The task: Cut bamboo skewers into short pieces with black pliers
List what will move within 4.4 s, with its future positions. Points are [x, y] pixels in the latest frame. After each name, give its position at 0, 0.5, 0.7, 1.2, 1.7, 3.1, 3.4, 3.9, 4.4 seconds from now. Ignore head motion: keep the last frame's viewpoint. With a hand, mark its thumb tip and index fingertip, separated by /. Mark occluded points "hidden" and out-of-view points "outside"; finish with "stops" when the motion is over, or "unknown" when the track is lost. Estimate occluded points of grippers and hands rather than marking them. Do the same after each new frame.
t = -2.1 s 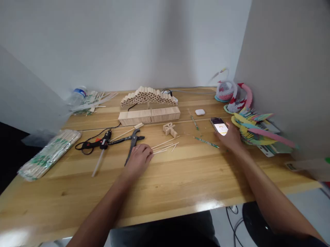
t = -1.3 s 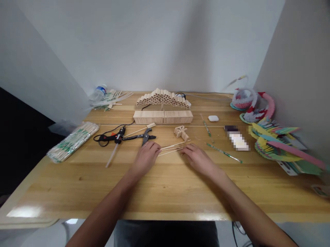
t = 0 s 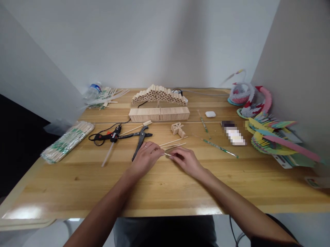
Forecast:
long bamboo skewer: [166, 154] [162, 150] [162, 146] [176, 143] [164, 150] [168, 149] stops
left hand: [162, 153]/[164, 153] [160, 148]/[158, 138] [158, 147]/[155, 137] [167, 157]/[166, 158] [167, 156]/[169, 155] [147, 143]/[141, 134] [142, 150]/[132, 135] [136, 148]/[130, 140] [134, 146]/[129, 139]
right hand: [170, 156]/[168, 157] [170, 156]/[167, 155] [170, 156]/[168, 154] [172, 153]/[174, 151] [169, 156]/[167, 155] stops

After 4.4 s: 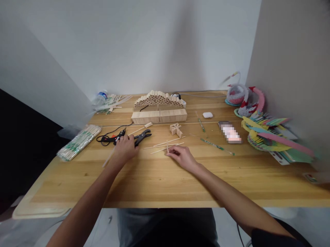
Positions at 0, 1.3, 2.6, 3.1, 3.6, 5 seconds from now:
black pliers: [140, 138] [153, 151] [149, 151] [146, 150] [157, 141] [166, 141]
long bamboo skewer: [168, 148] [170, 146] [182, 136] [181, 137] [179, 138] [178, 144]
short bamboo piece: [166, 152] [167, 152] [173, 148] [172, 150] [169, 150] [169, 150]
left hand: [136, 145]/[132, 139] [142, 161]/[144, 151] [139, 161]/[139, 151] [141, 158]/[137, 148] [159, 149]/[155, 150] [166, 151]/[164, 146]
right hand: [166, 153]/[167, 154] [167, 154]/[168, 146] [174, 147]/[177, 140] [173, 148]/[176, 144] [173, 147]/[172, 146] [224, 137]/[232, 132]

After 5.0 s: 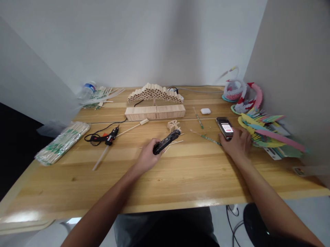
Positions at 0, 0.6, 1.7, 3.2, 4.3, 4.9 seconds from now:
black pliers: [166, 142] [167, 143] [157, 136] [165, 143] stops
long bamboo skewer: [176, 143] hidden [169, 141] [178, 140] stops
left hand: [163, 150]/[161, 145] [164, 151]/[162, 145] [158, 143]/[154, 137] [157, 150]/[156, 146] [157, 151]/[158, 143] [158, 151]/[158, 143]
right hand: [221, 134]/[229, 129] [221, 134]/[229, 129] [171, 143]/[167, 141] [177, 140]/[174, 142] stops

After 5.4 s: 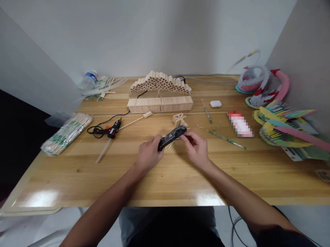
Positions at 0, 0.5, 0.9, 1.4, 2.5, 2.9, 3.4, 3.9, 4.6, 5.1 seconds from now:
black pliers: [171, 137] [171, 138] [171, 137] [172, 137] [172, 137] [171, 137] [142, 121] [144, 125] [143, 129] [143, 129]
long bamboo skewer: [183, 137] [185, 136] [184, 136] [185, 135] [185, 135] [183, 136] [189, 151] [187, 145] [188, 124] [182, 131]
left hand: [160, 146]/[161, 141] [162, 146]/[163, 138] [162, 146]/[162, 140] [161, 147]/[162, 138] [162, 147]/[163, 138] [162, 146]/[161, 141] [144, 128]/[135, 123] [147, 131]/[136, 122] [169, 146]/[168, 146] [168, 142]/[171, 142]
right hand: [181, 136]/[180, 137] [182, 137]/[181, 137] [182, 136]/[180, 137] [182, 137]/[181, 138] [182, 137]/[180, 137] [181, 137]/[179, 137] [180, 136]/[177, 131] [184, 131]/[181, 130] [180, 133]/[178, 131] [172, 143]/[171, 138]

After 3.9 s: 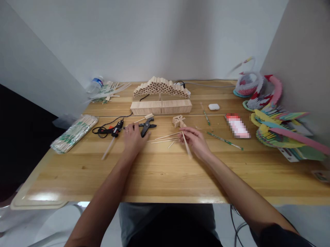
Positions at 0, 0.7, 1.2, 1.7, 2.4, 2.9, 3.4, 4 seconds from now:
long bamboo skewer: [186, 144] [187, 125] [181, 131] [175, 138] [170, 140] [170, 137] [170, 137] [174, 138]
left hand: [148, 132]/[139, 124] [170, 146]/[168, 146] [168, 142]/[171, 141] [170, 145]/[170, 146] [169, 144]/[169, 143] [170, 143]/[170, 144] [170, 143]/[170, 144] [170, 144]/[171, 141]
right hand: [183, 131]/[180, 130] [179, 134]/[178, 132] [172, 142]/[171, 138] [170, 145]/[170, 144] [169, 144]/[168, 145] [169, 145]/[170, 147] [171, 144]/[170, 139] [168, 144]/[169, 135]

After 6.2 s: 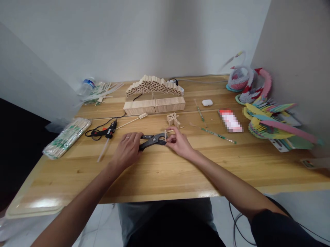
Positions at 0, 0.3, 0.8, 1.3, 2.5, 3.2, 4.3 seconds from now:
black pliers: [152, 141] [156, 141] stops
left hand: [138, 147]/[143, 137] [141, 148]/[146, 137] [143, 148]/[146, 141] [145, 145]/[147, 140] [143, 145]/[147, 143] [142, 144]/[147, 142] [145, 142]/[147, 140]

